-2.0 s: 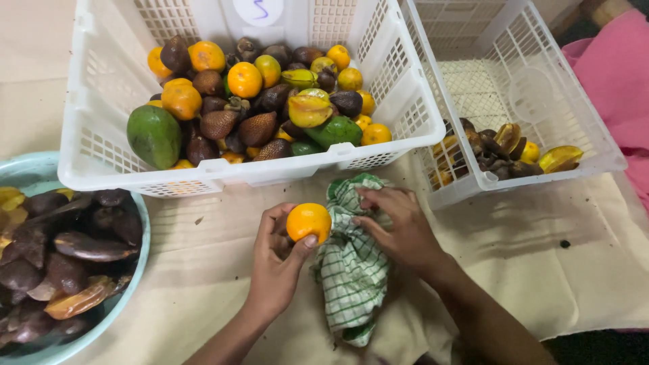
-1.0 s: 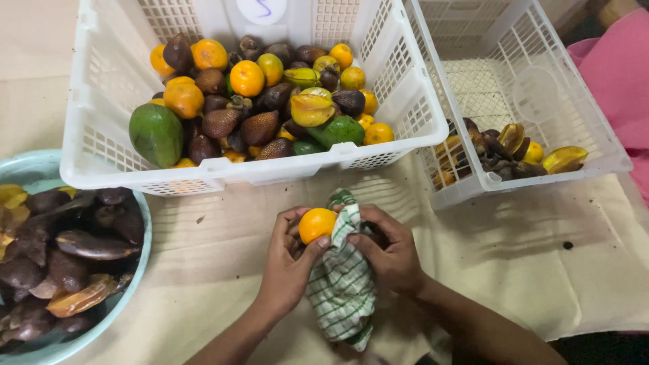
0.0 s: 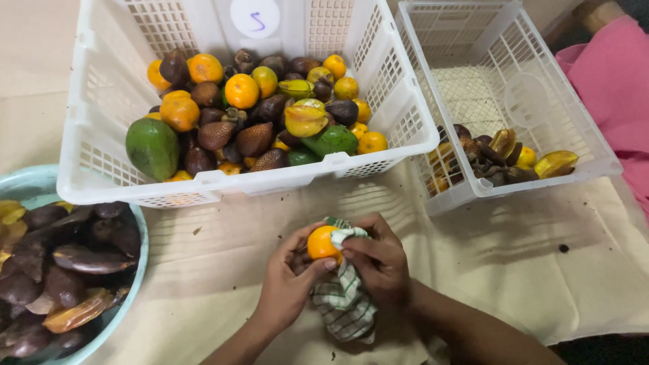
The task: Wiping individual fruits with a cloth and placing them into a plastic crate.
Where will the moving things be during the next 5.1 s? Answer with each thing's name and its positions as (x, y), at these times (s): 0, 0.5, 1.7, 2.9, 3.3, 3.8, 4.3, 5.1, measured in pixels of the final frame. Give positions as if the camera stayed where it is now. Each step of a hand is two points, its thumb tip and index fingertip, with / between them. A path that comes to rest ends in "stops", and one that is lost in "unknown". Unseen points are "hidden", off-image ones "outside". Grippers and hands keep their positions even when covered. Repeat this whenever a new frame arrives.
smooth orange tangerine: (324, 244) (327, 249) (337, 250) (335, 254) (330, 249) (339, 256) (333, 252) (330, 248)
green and white checked cloth: (343, 286) (349, 288) stops
left hand: (335, 262)/(326, 225) (340, 269)/(327, 230) (342, 272)/(332, 233) (340, 275)/(331, 238) (338, 270)/(326, 231) (343, 275)/(330, 237) (339, 273)/(327, 233) (337, 268)/(327, 230)
right hand: (346, 250)/(340, 245) (347, 247)/(354, 243) (359, 233)/(361, 234) (355, 262)/(357, 258) (353, 262)/(353, 258) (363, 241)/(364, 238) (353, 233)/(351, 234) (354, 249)/(355, 247)

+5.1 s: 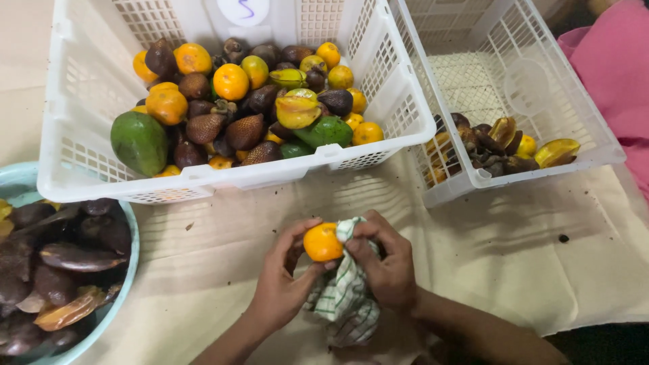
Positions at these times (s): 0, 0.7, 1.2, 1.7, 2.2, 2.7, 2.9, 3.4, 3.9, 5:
smooth orange tangerine: (323, 242) (323, 252) (321, 244) (319, 243) (320, 245) (325, 244) (325, 242) (319, 246) (313, 243) (316, 265)
left hand: (330, 263)/(320, 224) (326, 268)/(328, 229) (327, 265)/(322, 223) (332, 263)/(320, 224) (331, 265)/(319, 227) (329, 265)/(317, 221) (321, 258)/(324, 216) (313, 247)/(325, 228) (293, 234)/(315, 233) (305, 261)/(324, 243)
right hand: (346, 244)/(348, 241) (345, 267)/(345, 261) (341, 260)/(339, 257) (346, 242)/(346, 239) (346, 252)/(346, 247) (356, 235)/(355, 235) (357, 246)/(358, 239) (340, 273)/(335, 265) (328, 279)/(321, 275) (337, 286)/(331, 280)

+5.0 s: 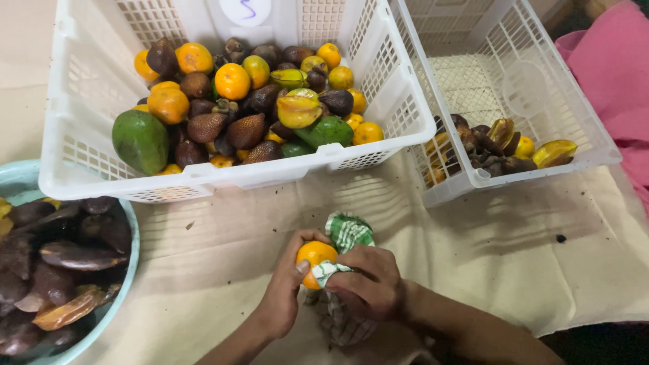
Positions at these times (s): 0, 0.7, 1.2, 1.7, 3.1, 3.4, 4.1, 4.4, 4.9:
smooth orange tangerine: (315, 264) (319, 271) (317, 268) (306, 260) (300, 247) (307, 231) (353, 82) (332, 65) (329, 76)
green and white checked cloth: (343, 284) (345, 284) (342, 284) (336, 286) (347, 273) (348, 269) (366, 276) (359, 271) (359, 271)
left hand: (305, 260)/(324, 242) (313, 268)/(327, 247) (310, 263)/(325, 242) (299, 260)/(312, 237) (286, 245)/(300, 225) (316, 256)/(291, 222) (361, 304)/(365, 267) (345, 290)/(351, 285) (343, 288)/(351, 282)
right hand: (337, 284)/(331, 278) (340, 261)/(337, 257) (335, 273)/(335, 264) (328, 272)/(331, 259) (344, 232)/(344, 225) (368, 225)/(379, 218) (336, 118)/(348, 60) (344, 80)/(322, 51) (439, 14)/outside

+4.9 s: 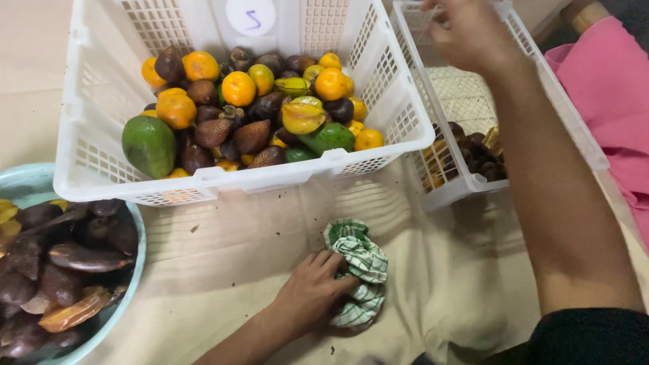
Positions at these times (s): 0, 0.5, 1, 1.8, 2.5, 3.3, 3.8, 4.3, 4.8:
blemished orange tangerine: hidden hidden hidden hidden hidden hidden (465, 119) (377, 210) (312, 230)
left hand: (345, 290)/(352, 284) (343, 290)/(354, 283) (344, 288)/(354, 281) (347, 288)/(355, 282) (345, 289)/(354, 282) (343, 292)/(353, 285) (340, 294)/(352, 285) (335, 264)/(329, 230) (309, 238)/(307, 215)
right hand: (436, 28)/(413, 8) (455, 113)/(444, 109) (434, 129)/(434, 123) (456, 152)/(457, 157) (455, 164)/(446, 164) (429, 168)/(422, 147) (475, 125)/(463, 112) (374, 238)/(376, 192) (356, 232)/(355, 206)

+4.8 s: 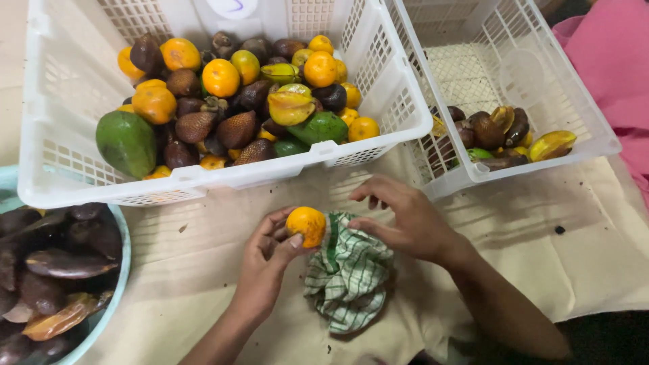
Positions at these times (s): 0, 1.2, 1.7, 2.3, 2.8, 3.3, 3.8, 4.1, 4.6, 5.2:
green and white checked cloth: (347, 272) (339, 278) (339, 279) (340, 284) (339, 284) (345, 284) (346, 283) (343, 287) stops
blemished orange tangerine: (305, 227) (310, 230) (309, 229) (314, 240) (315, 239) (323, 240) (318, 241) (313, 236) (314, 241) (319, 247)
left hand: (302, 237)/(300, 211) (309, 241)/(303, 211) (317, 247)/(302, 217) (320, 263)/(303, 237) (314, 265)/(297, 237) (330, 263)/(312, 218) (327, 264)/(319, 221) (321, 256)/(313, 208) (322, 261)/(317, 216) (322, 268)/(321, 219)
right hand: (351, 230)/(351, 202) (327, 249)/(332, 223) (338, 246)/(324, 236) (339, 252)/(327, 247) (331, 267)/(319, 262) (351, 227)/(350, 219) (340, 229)/(334, 220) (337, 255)/(326, 248) stops

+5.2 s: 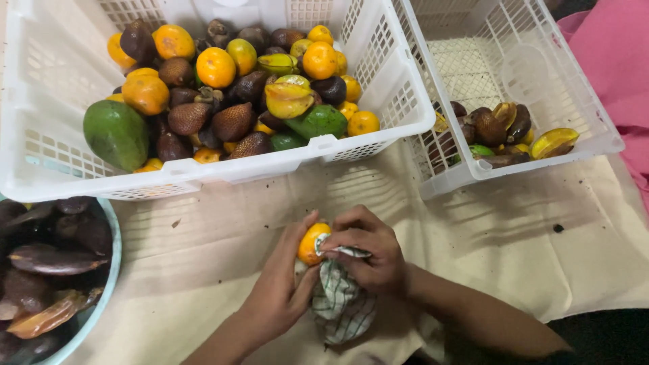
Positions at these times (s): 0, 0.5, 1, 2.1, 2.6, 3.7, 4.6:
left hand: (318, 265)/(317, 214) (311, 265)/(319, 217) (318, 264)/(311, 213) (316, 262)/(309, 211) (325, 268)/(318, 243) (316, 257)/(314, 221) (316, 258)/(305, 225)
right hand: (330, 249)/(325, 240) (331, 262)/(321, 256) (332, 249)/(326, 240) (331, 246)/(327, 237) (340, 231)/(331, 230) (335, 253)/(332, 244) (337, 253)/(335, 244)

